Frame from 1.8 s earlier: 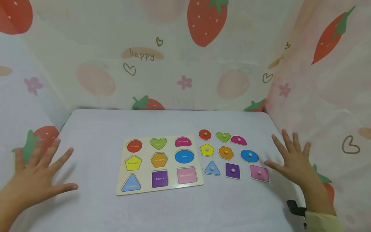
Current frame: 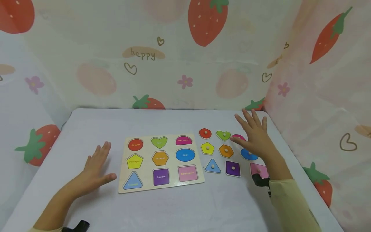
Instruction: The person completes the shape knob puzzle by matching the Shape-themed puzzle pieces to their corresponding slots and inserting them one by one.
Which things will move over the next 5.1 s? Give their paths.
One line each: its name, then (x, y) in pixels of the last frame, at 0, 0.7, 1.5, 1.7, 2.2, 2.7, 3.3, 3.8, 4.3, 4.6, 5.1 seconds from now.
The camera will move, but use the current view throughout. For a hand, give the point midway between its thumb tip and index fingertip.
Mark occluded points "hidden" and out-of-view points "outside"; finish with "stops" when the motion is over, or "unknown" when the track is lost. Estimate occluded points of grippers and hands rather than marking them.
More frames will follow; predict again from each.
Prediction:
red circle puzzle piece: (205, 133) (205, 133) (205, 133) (205, 133) (205, 133) (205, 133) (205, 132) (197, 127) (177, 129) (165, 133) (144, 139)
left hand: (118, 156) (123, 164) (126, 170) stops
right hand: (227, 127) (215, 122) (202, 122) (201, 124) (200, 129) (201, 131) (201, 130) (194, 126) (176, 127) (164, 131) (145, 136)

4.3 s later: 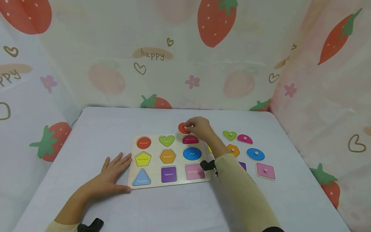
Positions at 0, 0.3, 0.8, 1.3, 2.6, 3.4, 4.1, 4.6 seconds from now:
red circle puzzle piece: (185, 128) (172, 132) (152, 137) (143, 142) stops
right hand: (183, 127) (171, 130) (153, 135) (144, 138) (145, 138) (178, 134) (213, 126) (226, 125)

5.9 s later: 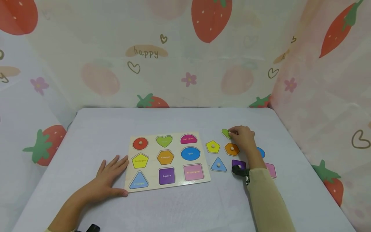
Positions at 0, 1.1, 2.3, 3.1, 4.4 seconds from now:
green heart puzzle piece: (228, 133) (216, 126) (172, 133) (164, 141) (164, 141)
right hand: (224, 131) (213, 124) (172, 130) (162, 137) (165, 140)

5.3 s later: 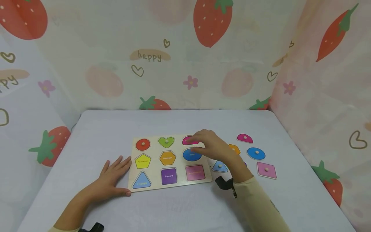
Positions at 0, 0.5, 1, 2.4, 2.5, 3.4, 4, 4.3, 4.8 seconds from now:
magenta semicircle puzzle piece: (245, 138) (245, 138) (245, 138) (245, 137) (245, 136) (233, 125) (211, 127) (201, 129) (192, 135)
right hand: (186, 144) (214, 128) (234, 125) (239, 135) (239, 134) (227, 124) (207, 126) (198, 128) (189, 132)

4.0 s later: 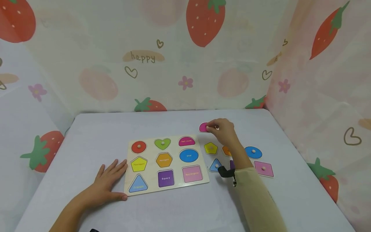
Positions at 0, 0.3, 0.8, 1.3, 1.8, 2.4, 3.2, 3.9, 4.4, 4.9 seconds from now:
magenta semicircle puzzle piece: (207, 128) (197, 129) (188, 136) (186, 140) stops
right hand: (203, 126) (194, 128) (185, 133) (183, 137) (184, 138) (184, 138) (192, 137) (203, 140) (206, 144) (206, 145)

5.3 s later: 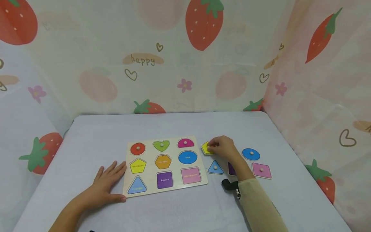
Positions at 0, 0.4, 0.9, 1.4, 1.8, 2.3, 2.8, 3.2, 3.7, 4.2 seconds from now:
yellow pentagon puzzle piece: (208, 148) (202, 143) (176, 145) (150, 153) (138, 159) (137, 164) stops
right hand: (204, 145) (198, 141) (174, 143) (150, 151) (139, 155) (138, 159) (137, 160) (137, 161) (137, 161) (141, 156)

